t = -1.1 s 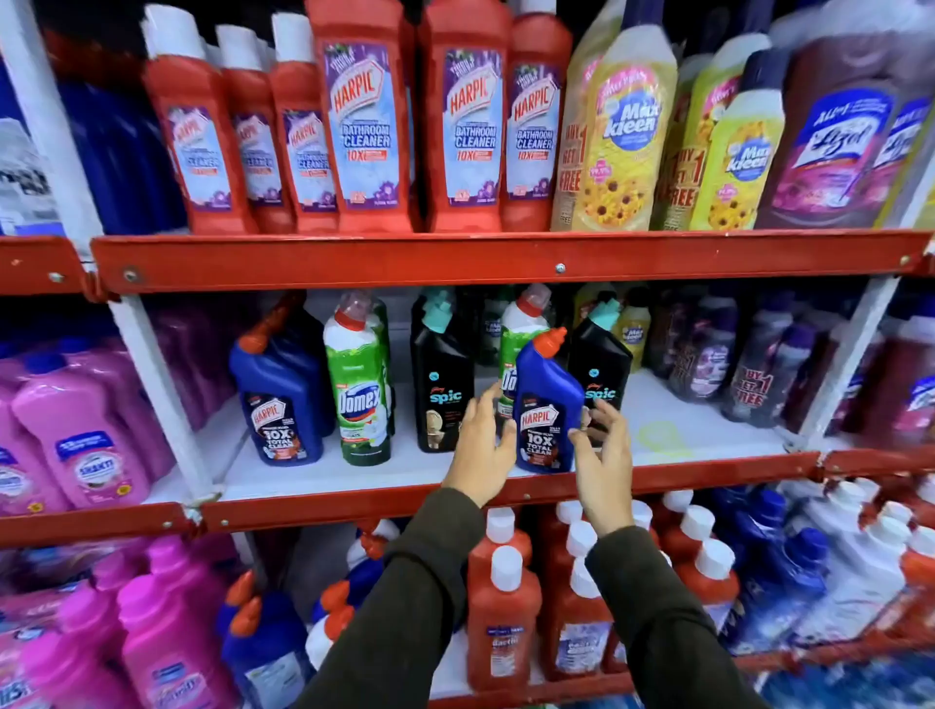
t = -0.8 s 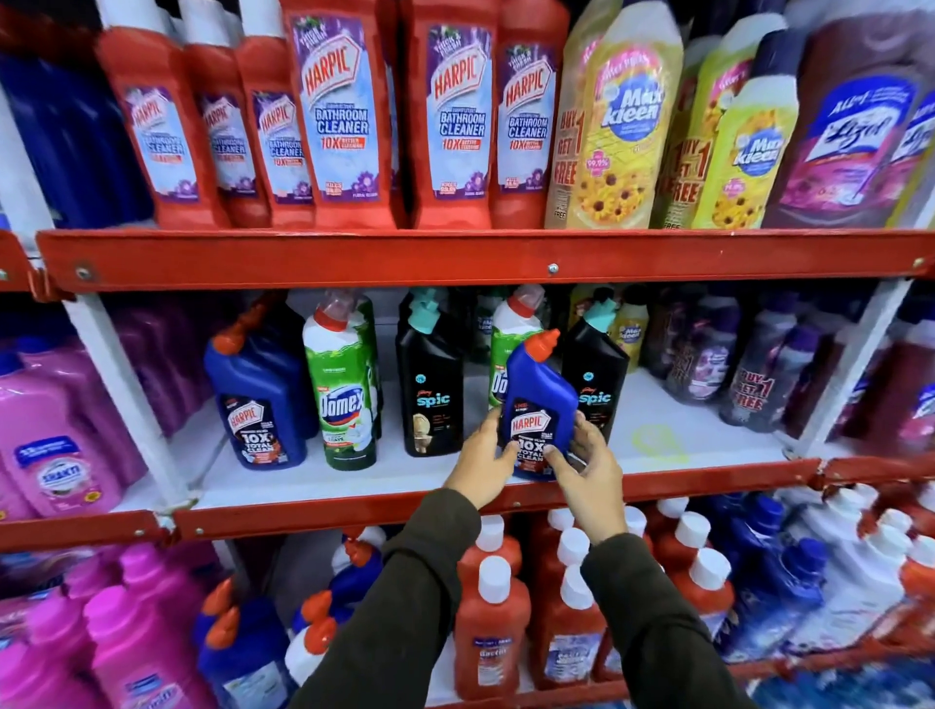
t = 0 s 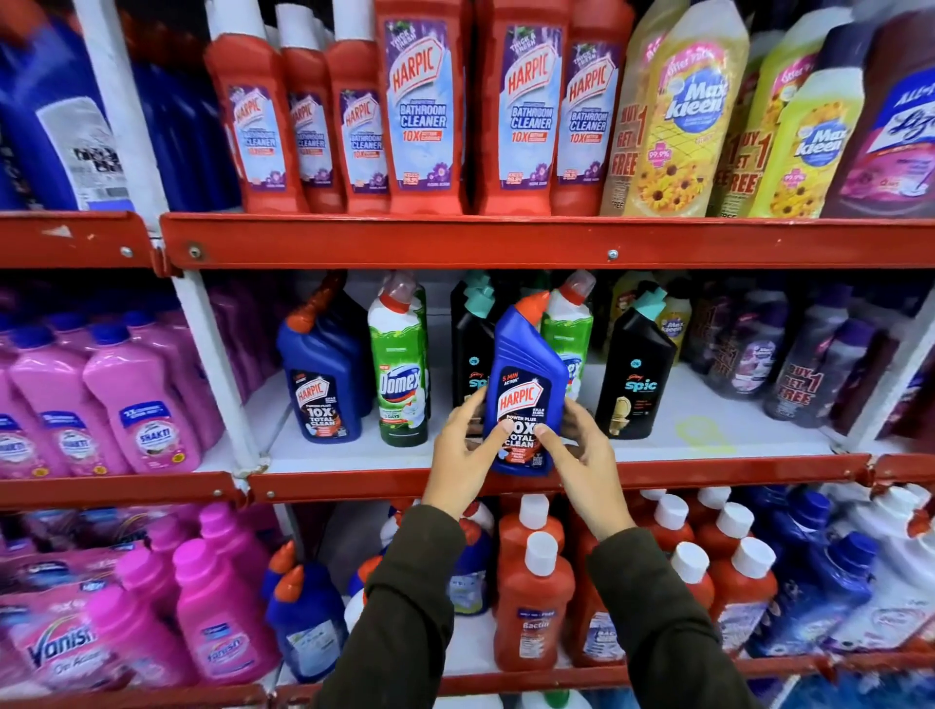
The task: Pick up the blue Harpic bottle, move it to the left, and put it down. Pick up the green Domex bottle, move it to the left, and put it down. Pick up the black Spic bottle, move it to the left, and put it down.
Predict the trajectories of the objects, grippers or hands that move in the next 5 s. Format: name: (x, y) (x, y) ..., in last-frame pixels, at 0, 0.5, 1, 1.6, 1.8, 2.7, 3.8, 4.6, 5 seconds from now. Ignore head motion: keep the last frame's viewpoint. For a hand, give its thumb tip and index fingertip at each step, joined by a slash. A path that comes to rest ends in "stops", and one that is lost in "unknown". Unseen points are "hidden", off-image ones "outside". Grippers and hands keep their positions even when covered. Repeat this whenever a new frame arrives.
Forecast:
blue Harpic bottle with orange cap: (524, 389) (370, 393) (313, 399) stops
green Domex bottle: (567, 345) (567, 345) (567, 345) (567, 345) (567, 345) (567, 368) (397, 378) (395, 387) (395, 387)
left hand: (509, 422)/(492, 384) (352, 433)/(339, 393) (300, 443)/(289, 405) (374, 421)/(377, 393) (508, 401)/(512, 368) (561, 405)/(551, 378) (388, 432)/(378, 398) (532, 401)/(534, 375) (623, 403)/(604, 374)
right hand: (539, 426)/(550, 397) (383, 435)/(397, 400) (333, 440)/(349, 409) (488, 403)/(493, 383) (568, 396)/(583, 373) (573, 401)/(577, 379) (403, 426)/(414, 397) (583, 390)/(611, 364) (648, 408)/(655, 381)

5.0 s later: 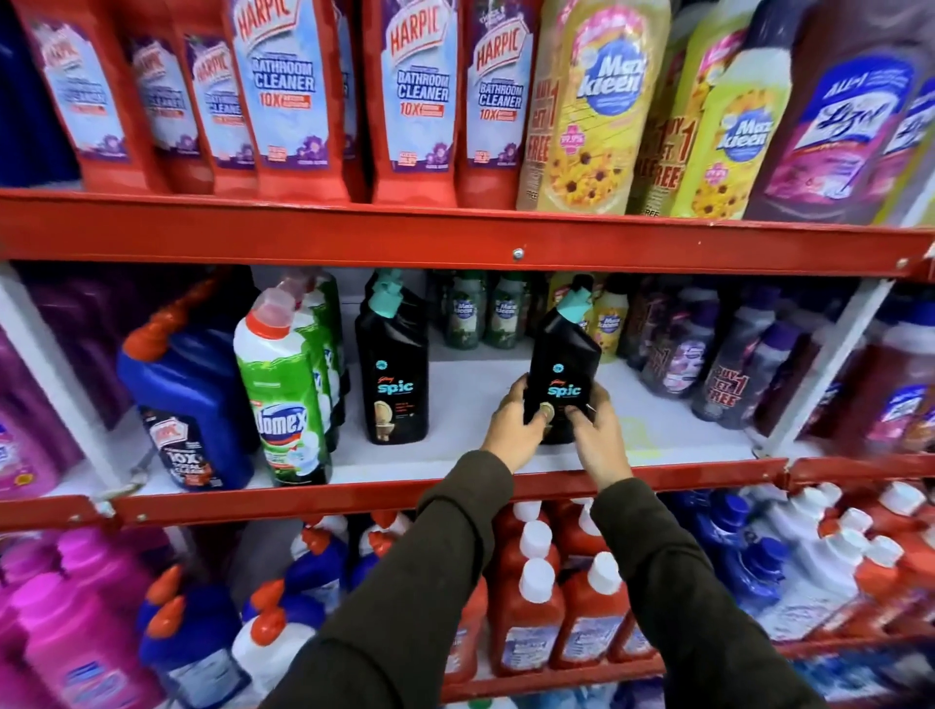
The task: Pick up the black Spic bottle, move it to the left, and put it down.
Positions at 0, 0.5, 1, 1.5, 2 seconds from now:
black Spic bottle with teal cap: (562, 368) (526, 369) (426, 386) (395, 398) (392, 398)
left hand: (545, 410)/(529, 376) (504, 400)/(496, 369) (405, 424)/(389, 388) (375, 441)/(362, 402) (375, 440)/(362, 404)
right hand: (572, 413)/(583, 384) (536, 403)/(547, 378) (434, 426)/(448, 394) (406, 441)/(419, 406) (404, 442)/(419, 407)

